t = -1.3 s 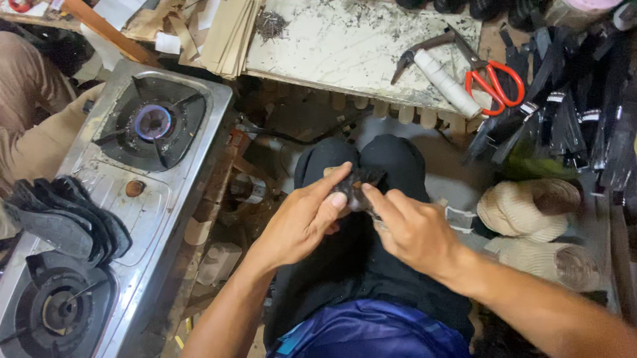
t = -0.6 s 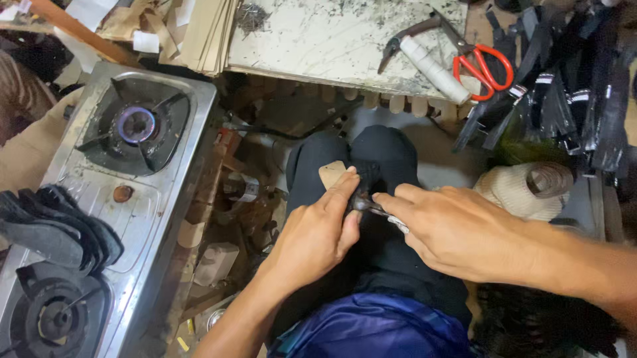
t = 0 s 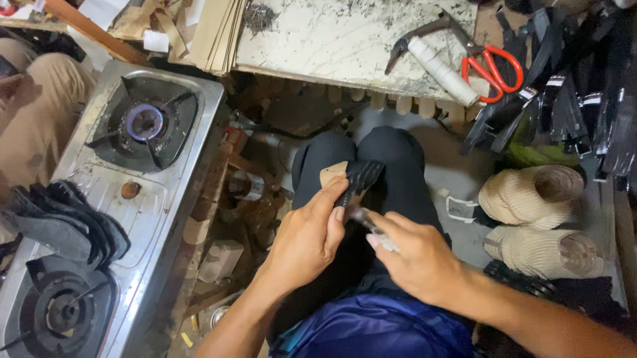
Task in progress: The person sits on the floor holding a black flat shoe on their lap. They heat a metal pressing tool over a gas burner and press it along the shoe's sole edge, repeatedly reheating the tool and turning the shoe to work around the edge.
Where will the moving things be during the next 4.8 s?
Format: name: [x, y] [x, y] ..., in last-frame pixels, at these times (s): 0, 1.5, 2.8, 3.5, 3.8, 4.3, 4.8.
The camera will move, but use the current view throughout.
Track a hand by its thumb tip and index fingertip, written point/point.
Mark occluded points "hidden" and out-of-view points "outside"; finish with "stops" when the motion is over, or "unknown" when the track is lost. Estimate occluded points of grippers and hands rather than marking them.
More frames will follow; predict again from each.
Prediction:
metal pincers with white-wrapped handles: [376, 233] [381, 233] [388, 218] [374, 226] [378, 242] [376, 227] [371, 223]
left hand: [339, 211]/[342, 179] [336, 218]/[338, 188] [348, 213]/[347, 178] [342, 217]/[346, 190] [336, 221]/[340, 189] [335, 224]/[339, 195] [326, 210]/[328, 184]
right hand: [377, 246]/[371, 225] [378, 247]/[369, 247] [382, 234]/[368, 218] [373, 241]/[377, 233] [373, 252]/[366, 252] [372, 242]/[380, 249] [372, 243]/[369, 235]

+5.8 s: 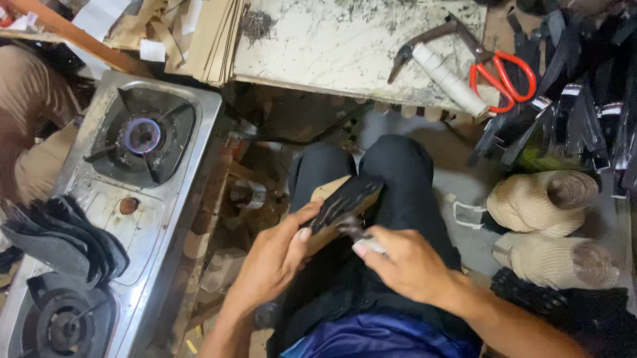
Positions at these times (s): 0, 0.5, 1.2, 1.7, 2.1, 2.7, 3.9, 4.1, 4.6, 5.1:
black knit shoe on a last: [336, 209] [336, 260] [338, 250] [342, 246] [348, 242] [367, 223] stops
metal pincers with white-wrapped handles: [364, 239] [465, 107] [474, 48] [473, 43] [480, 51] stops
hammer with white-wrapped handle: [442, 76] [442, 76] [442, 76] [442, 76] [434, 66] [429, 197] [413, 212] [468, 211] [495, 204] [393, 186]
left hand: [307, 227]/[317, 203] [313, 239]/[316, 225] [318, 226]/[313, 213] [321, 218]/[314, 207] [332, 210]/[334, 202] [372, 170]/[374, 168] [370, 154]/[382, 166] [359, 145]/[382, 164] [354, 143]/[379, 162] [343, 141]/[381, 152]
right hand: [359, 248]/[369, 246] [461, 120]/[469, 103] [467, 59]/[483, 32] [466, 62]/[482, 39] [433, 88]/[437, 60] [416, 214]/[422, 187] [400, 230]/[411, 221] [441, 225]/[437, 203] [467, 210]/[471, 176] [388, 204]/[396, 188]

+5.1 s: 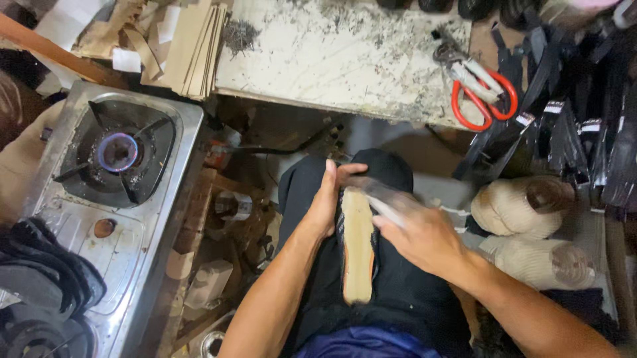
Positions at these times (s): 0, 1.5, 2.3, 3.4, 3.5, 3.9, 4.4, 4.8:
black knit shoe on a last: [356, 242] [358, 242] [355, 244] [367, 290] [369, 287] [364, 266] [359, 279] [377, 275]
hammer with white-wrapped handle: [383, 206] [445, 119] stops
left hand: [332, 158]/[370, 167] [356, 173]/[371, 172] [264, 213]/[309, 180] [375, 340]/[365, 234] [371, 319]/[358, 228] [364, 272]/[346, 211] [336, 299]/[343, 225] [375, 306]/[363, 226]
right hand: [379, 225]/[386, 207] [402, 198]/[406, 178] [393, 284]/[392, 238] [425, 288]/[394, 265] [409, 290]/[389, 256] [371, 284]/[376, 231] [382, 275]/[372, 242] [378, 283]/[377, 223]

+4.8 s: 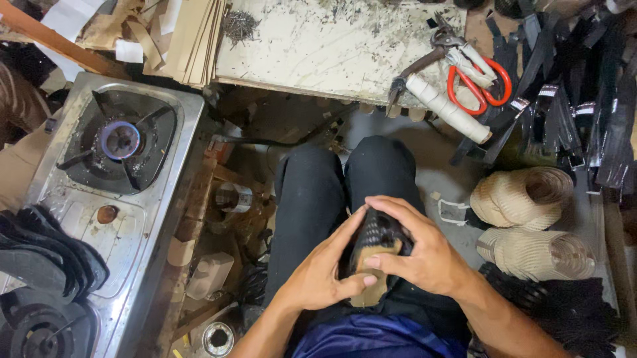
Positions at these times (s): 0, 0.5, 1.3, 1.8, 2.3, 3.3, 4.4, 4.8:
black knit shoe on a last: [374, 254] [382, 241] [358, 221] [355, 208] [349, 200] [353, 196] [348, 197] [348, 202]
metal pincers with white-wrapped handles: [461, 55] [461, 55] [461, 55] [461, 55] [461, 55] [458, 49] [406, 251] [369, 246]
left hand: [371, 283]/[360, 207] [350, 287]/[343, 211] [332, 268]/[325, 195] [330, 246]/[333, 198] [329, 234]/[329, 193] [332, 227]/[332, 189] [330, 229]/[329, 189] [335, 237]/[337, 199]
right hand: [374, 262]/[373, 202] [408, 279]/[422, 197] [397, 246]/[404, 187] [402, 215]/[401, 187] [462, 126]/[476, 110] [464, 72]/[476, 51] [384, 274]/[368, 217] [367, 252]/[355, 239]

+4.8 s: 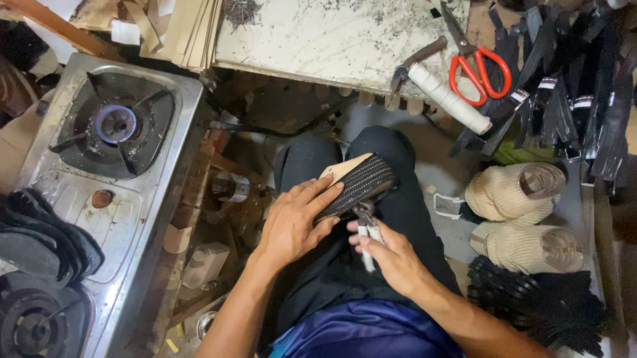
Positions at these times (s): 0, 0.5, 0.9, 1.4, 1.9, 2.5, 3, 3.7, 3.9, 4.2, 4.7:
black knit shoe on a last: [348, 189] [352, 190] [353, 187] [352, 185] [358, 185] [358, 182] [364, 184] [360, 184] [349, 186] stops
metal pincers with white-wrapped handles: [368, 234] [363, 234] [365, 225] [376, 216] [386, 226] [401, 210] [430, 207] [378, 207] [382, 209] [363, 207] [368, 229]
left hand: [334, 224]/[338, 185] [335, 231]/[342, 191] [343, 208]/[356, 183] [356, 202]/[363, 175] [363, 199]/[371, 169] [362, 201]/[371, 171] [355, 194]/[360, 165] [348, 205]/[358, 164] [326, 223]/[330, 176] [323, 220]/[321, 179] [325, 219]/[322, 179]
right hand: [365, 240]/[354, 227] [369, 248]/[366, 214] [367, 238]/[363, 210] [386, 231]/[383, 207] [381, 227]/[372, 223] [397, 224]/[394, 201] [403, 205]/[405, 193] [375, 218]/[390, 221] [378, 223]/[391, 224] [361, 221]/[372, 215] [360, 229]/[372, 222]

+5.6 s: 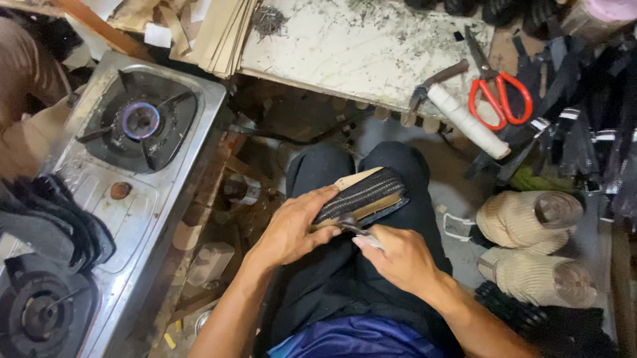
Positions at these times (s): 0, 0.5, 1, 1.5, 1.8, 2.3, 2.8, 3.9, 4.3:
black knit shoe on a last: [356, 199] [367, 196] [386, 167] [368, 183] stops
metal pincers with white-wrapped handles: [360, 234] [397, 241] [424, 230] [382, 239] [375, 234] [360, 241] [366, 234] [362, 238] [361, 240]
left hand: [337, 232]/[336, 186] [387, 209]/[389, 170] [369, 184]/[360, 137] [337, 215]/[341, 187] [337, 219]/[345, 188] [332, 218]/[341, 189] [332, 224]/[346, 201] stops
right hand: [358, 241]/[372, 242] [388, 246]/[388, 234] [417, 231]/[411, 218] [375, 248]/[372, 247] [371, 242]/[365, 233] [358, 247]/[352, 237] [364, 239]/[360, 230] [361, 246]/[359, 228] [361, 248]/[358, 235]

